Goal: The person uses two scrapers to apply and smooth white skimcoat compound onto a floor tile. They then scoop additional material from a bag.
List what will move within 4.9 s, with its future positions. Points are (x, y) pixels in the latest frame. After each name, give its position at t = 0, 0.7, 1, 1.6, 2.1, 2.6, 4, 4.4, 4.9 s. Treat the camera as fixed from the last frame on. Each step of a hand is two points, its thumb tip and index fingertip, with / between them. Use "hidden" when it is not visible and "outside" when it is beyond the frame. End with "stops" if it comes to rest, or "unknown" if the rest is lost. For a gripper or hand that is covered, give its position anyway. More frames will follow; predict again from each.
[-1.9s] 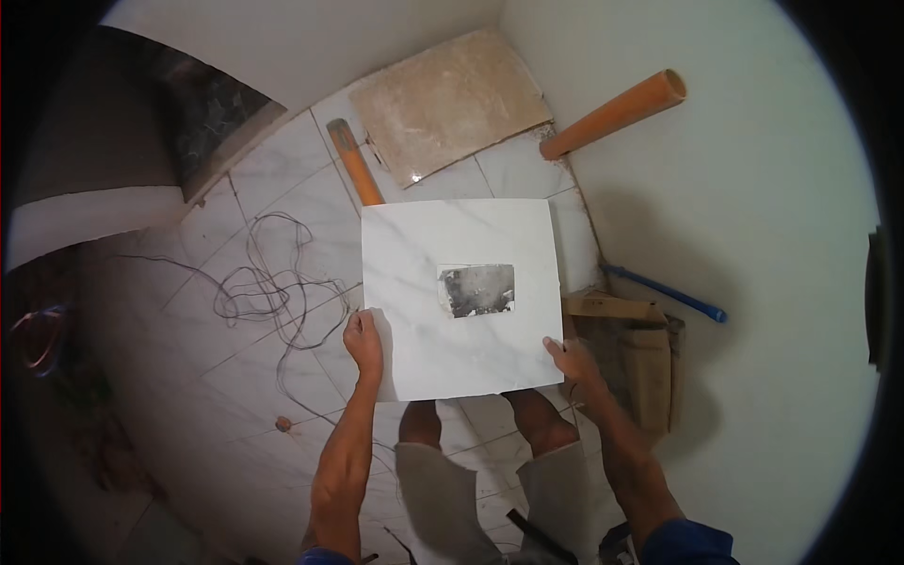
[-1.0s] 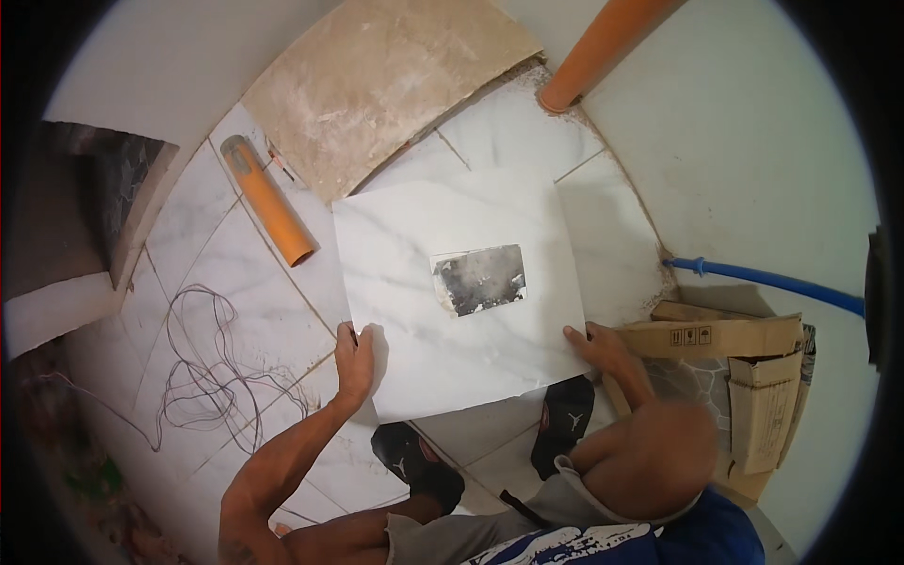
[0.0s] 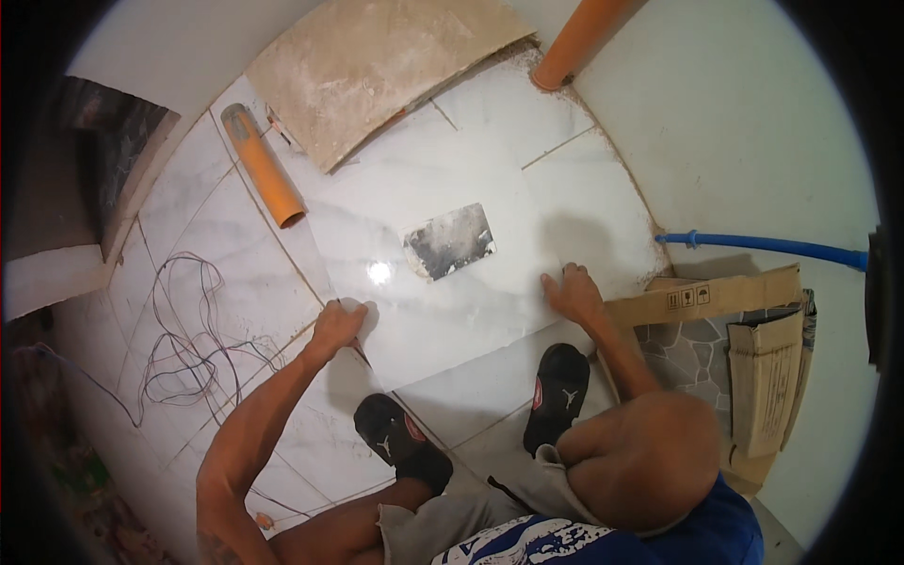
white marble-patterned tile: (435, 261) (432, 261) (431, 287) stops
dark metal scraper: (452, 242) (452, 243) (456, 241) (459, 236) (487, 172) (457, 171) (400, 205) (397, 188) (358, 193)
scraper coated with white compound: hidden hidden hidden (433, 263) (455, 241) (439, 224) (425, 263) (427, 246) (494, 160)
left hand: (366, 303)/(349, 313) (371, 303)/(340, 302) (380, 306)/(356, 281) (428, 274)/(419, 226) (429, 249)/(416, 239) (413, 193)/(409, 198) (384, 200)/(400, 215) (362, 191)/(382, 195) (346, 207)/(355, 202)
right hand: (545, 275)/(569, 270) (545, 278)/(568, 273) (532, 275)/(546, 251) (497, 242)/(488, 234) (501, 157)/(507, 171) (479, 160)/(489, 174) (453, 245)/(450, 227) (458, 235)/(462, 236) (531, 166)/(528, 155)

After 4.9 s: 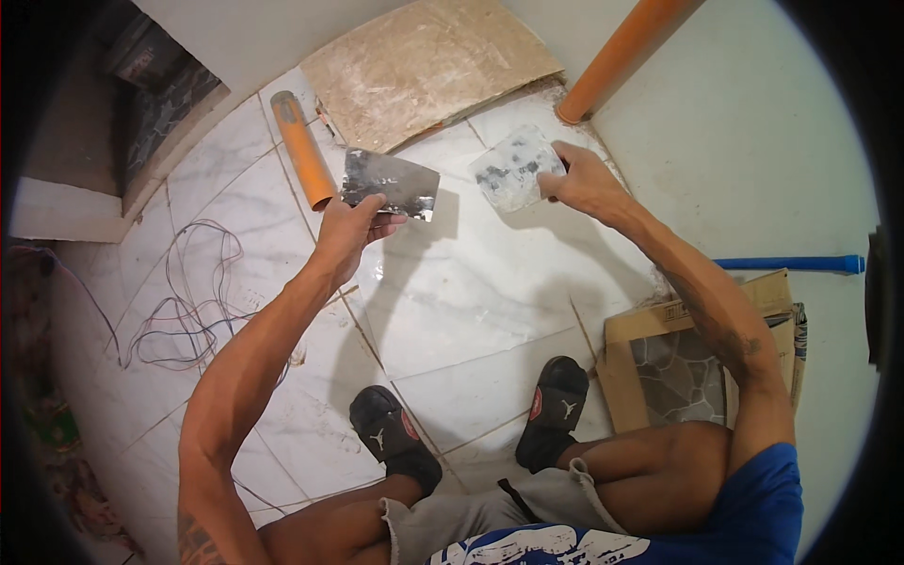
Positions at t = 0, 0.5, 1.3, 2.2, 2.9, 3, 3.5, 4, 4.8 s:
dark metal scraper: (391, 185) (418, 159) (411, 188) (411, 198) (409, 202) (413, 204) (415, 209) (414, 224) (397, 221)
scraper coated with white compound: (516, 169) (435, 193) (428, 209) (421, 230) (419, 205) (428, 194) (426, 207) (431, 187) (417, 224)
left hand: (381, 191)/(388, 190) (436, 186)/(438, 180) (422, 214)/(425, 183) (418, 222)/(429, 213) (419, 238)/(430, 222) (423, 239)/(436, 222) (438, 243)/(449, 228) (414, 215)/(421, 203) (403, 179)/(423, 178)
right hand: (546, 176)/(544, 169) (463, 228)/(457, 190) (453, 243)/(452, 222) (442, 259)/(444, 235) (430, 246)/(443, 216) (434, 238)/(447, 209) (432, 250)/(444, 218) (451, 231)/(452, 206) (451, 264)/(441, 241)

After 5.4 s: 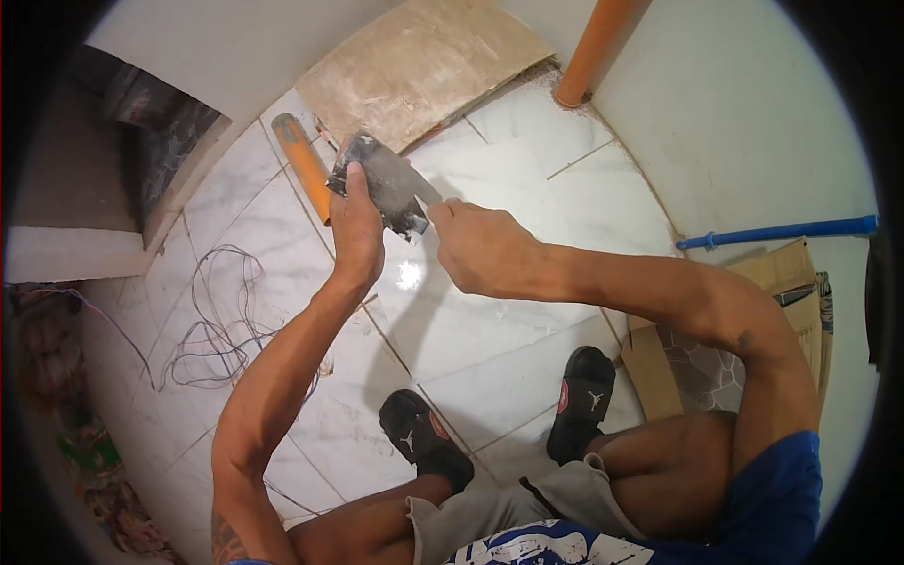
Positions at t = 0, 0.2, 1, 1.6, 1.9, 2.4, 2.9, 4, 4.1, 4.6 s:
dark metal scraper: (387, 184) (379, 182) (373, 144) (387, 151) (380, 159) (379, 151) (381, 140) (371, 140) (369, 127) (371, 127)
scraper coated with white compound: (425, 210) (456, 239) (458, 209) (453, 217) (465, 214) (461, 211) (448, 219) (453, 209) (464, 184) (460, 183)
left hand: (356, 158)/(373, 148) (350, 152)/(388, 144) (328, 116)/(387, 105) (350, 112)/(407, 114) (340, 119)/(398, 119) (339, 111)/(397, 110) (343, 107)/(402, 102) (323, 106)/(386, 92) stops
right hand: (452, 247)/(447, 222) (454, 203)/(457, 193) (435, 186)/(434, 171) (450, 197)/(431, 168) (454, 191)/(442, 166) (453, 185)/(442, 157) (432, 186)/(419, 150) (431, 182)/(426, 154) (448, 168)/(443, 156) (440, 163)/(434, 143)

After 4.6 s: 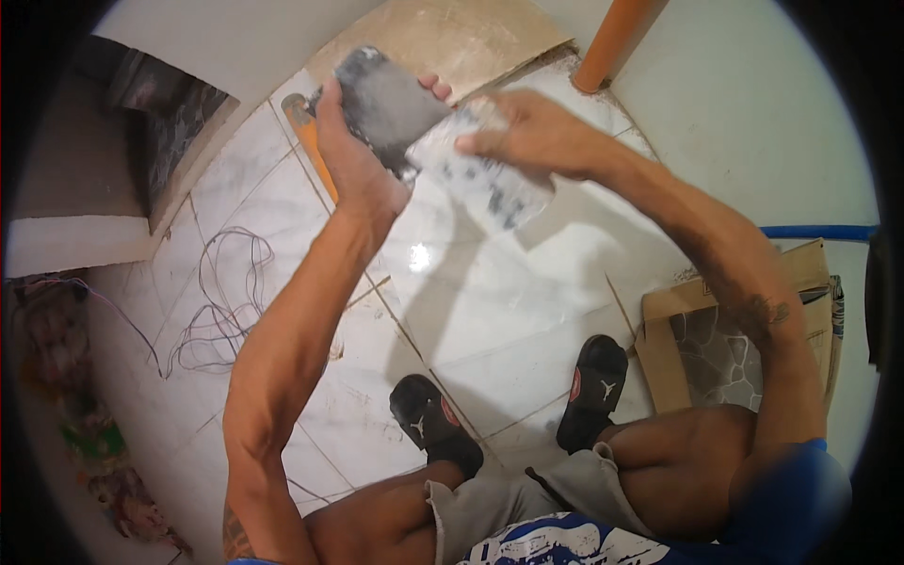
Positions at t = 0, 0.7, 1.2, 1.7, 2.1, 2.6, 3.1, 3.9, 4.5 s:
dark metal scraper: (387, 109) (393, 126) (382, 130) (372, 135) (410, 200) (429, 218) (479, 214) (506, 184) (530, 221)
scraper coated with white compound: (479, 168) (465, 200) (480, 179) (477, 177) (513, 161) (510, 164) (459, 143) (421, 155) (452, 243)
left hand: (338, 82)/(404, 69) (349, 93)/(407, 87) (338, 91)/(398, 86) (335, 101)/(385, 91) (395, 163)/(406, 168) (423, 187)/(419, 165) (440, 167)/(457, 175) (400, 178)/(407, 177) (427, 247)/(432, 254)
right hand: (459, 147)/(451, 127) (443, 167)/(441, 130) (455, 151)/(449, 123) (459, 145)/(451, 116) (489, 117)/(499, 121) (509, 108)/(502, 118) (504, 118)/(497, 128) (524, 190)/(525, 199) (557, 224)/(553, 213)

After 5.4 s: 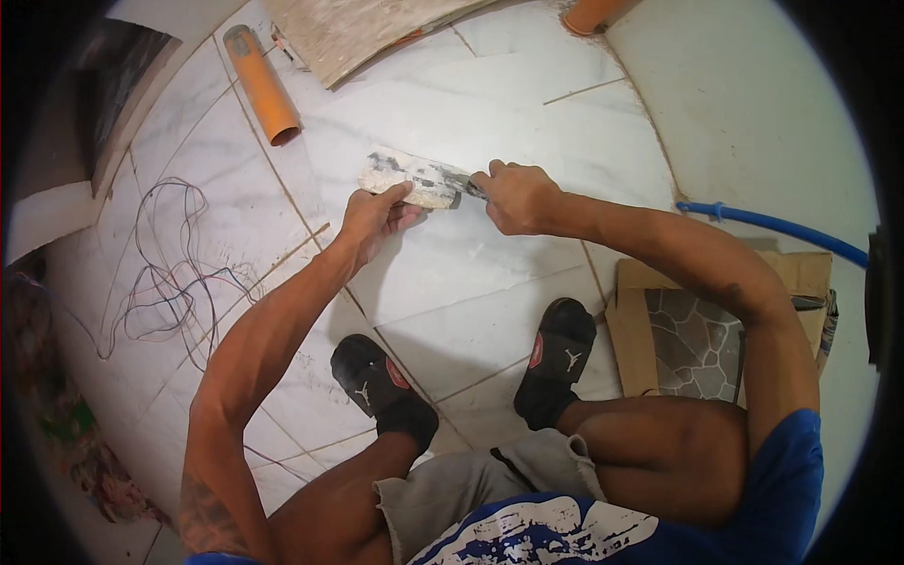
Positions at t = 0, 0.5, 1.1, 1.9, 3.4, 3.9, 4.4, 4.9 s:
dark metal scraper: (466, 184) (458, 179) (481, 201) (527, 187) (483, 204) stops
scraper coated with white compound: (411, 181) (413, 191) (436, 203) (433, 208) (435, 190) stops
left hand: (411, 180)/(411, 185) (409, 193)/(417, 200) (449, 202)/(454, 199) (448, 202)/(450, 200) (452, 190)/(461, 195) (444, 188)/(454, 195) (446, 184)/(459, 192) (451, 189)/(457, 191)
right hand: (501, 197)/(488, 179) (494, 189)/(476, 170) (507, 207)/(483, 188) (495, 214)/(491, 203) (501, 206)/(492, 188) (501, 203)/(498, 190) stops

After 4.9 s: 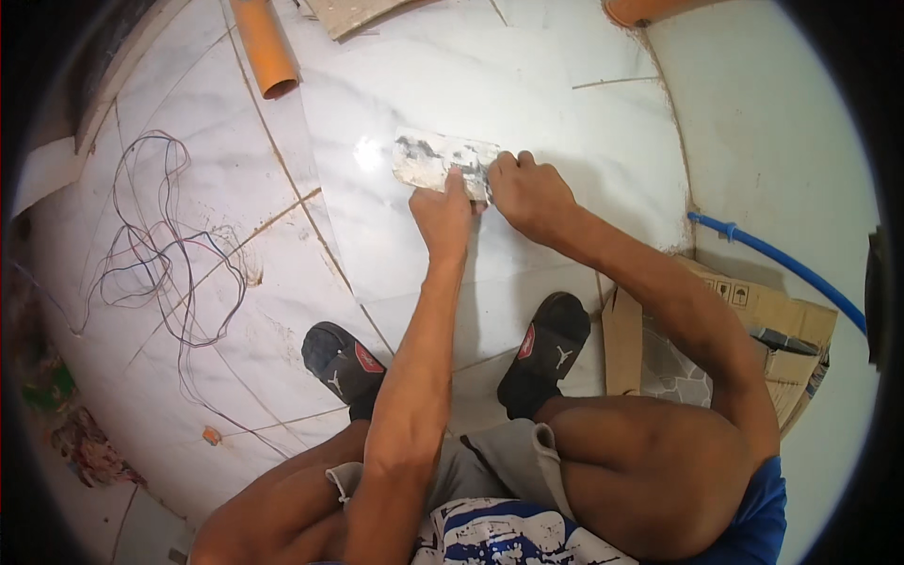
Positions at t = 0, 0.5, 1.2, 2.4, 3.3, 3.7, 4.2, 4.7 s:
dark metal scraper: (489, 186) (487, 199) (495, 185) (487, 216) (490, 202) (493, 205) (485, 223) (469, 191)
scraper coated with white compound: (445, 164) (446, 171) (447, 167) (444, 169) (465, 170) (468, 176) (480, 182) (456, 186)
left hand: (460, 169)/(465, 171) (456, 167)/(468, 177) (462, 165)/(475, 177) (454, 171)/(466, 179) (482, 191)/(492, 194) (483, 196)/(494, 199) (497, 204)/(500, 209) (507, 217)/(505, 221)
right hand: (505, 188)/(508, 178) (506, 196)/(505, 184) (511, 185)/(514, 176) (510, 212)/(509, 201) (508, 210)/(504, 194) (508, 211)/(510, 195) (508, 226)/(504, 206) (505, 206)/(494, 182)

